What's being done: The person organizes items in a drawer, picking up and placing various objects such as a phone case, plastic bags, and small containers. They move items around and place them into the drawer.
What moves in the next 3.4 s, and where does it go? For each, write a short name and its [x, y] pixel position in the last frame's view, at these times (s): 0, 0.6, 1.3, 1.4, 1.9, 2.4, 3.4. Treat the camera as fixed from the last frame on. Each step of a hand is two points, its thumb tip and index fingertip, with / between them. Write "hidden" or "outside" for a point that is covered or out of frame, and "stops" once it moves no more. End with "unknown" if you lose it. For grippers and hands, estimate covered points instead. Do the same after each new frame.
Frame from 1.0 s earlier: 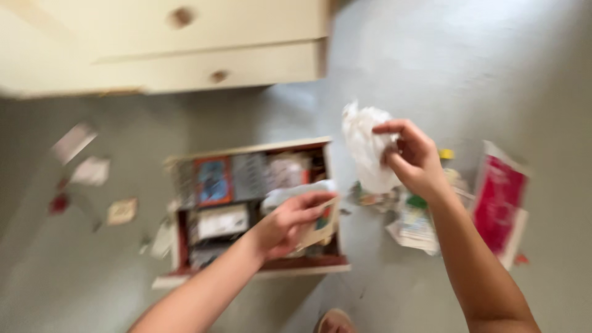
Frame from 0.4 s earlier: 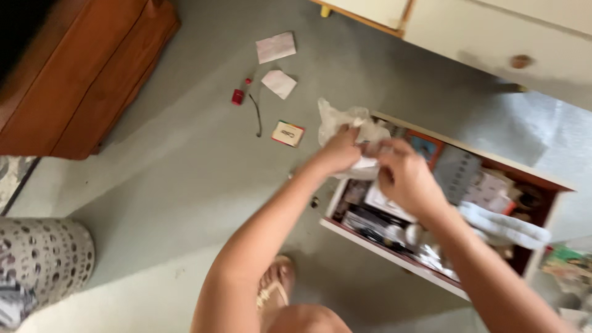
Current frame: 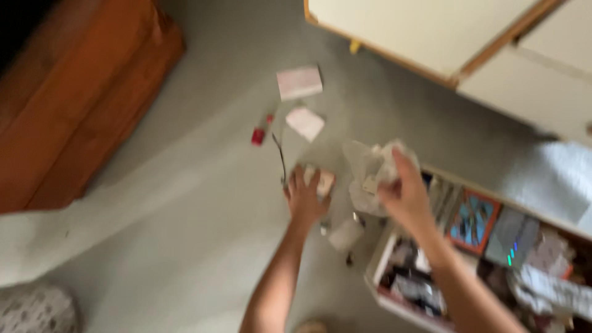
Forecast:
white translucent plastic bag: [377, 176] [353, 187] [349, 200] [348, 196] [346, 200] [350, 222] [339, 210]
card printed with 'Color': [319, 181] [323, 183] [349, 205] [349, 202] [346, 208] [344, 214] [341, 212]
small red rectangular item: [258, 137] [258, 137] [276, 154] [278, 155] [342, 187] hidden hidden
thin black cord: [281, 157] [281, 157] [305, 181] [308, 185] [327, 204] hidden hidden
left hand: [327, 199]/[316, 172] [327, 186]/[325, 178] [288, 160]/[287, 151] [286, 165]/[290, 155] [353, 191]/[351, 185] [336, 216]/[343, 199] [289, 139]/[277, 118]
right hand: [381, 191]/[391, 154] [362, 216]/[379, 178] [359, 207]/[378, 171] [360, 207]/[378, 171] [358, 213]/[372, 174] [366, 229]/[376, 202] [365, 225]/[375, 202]

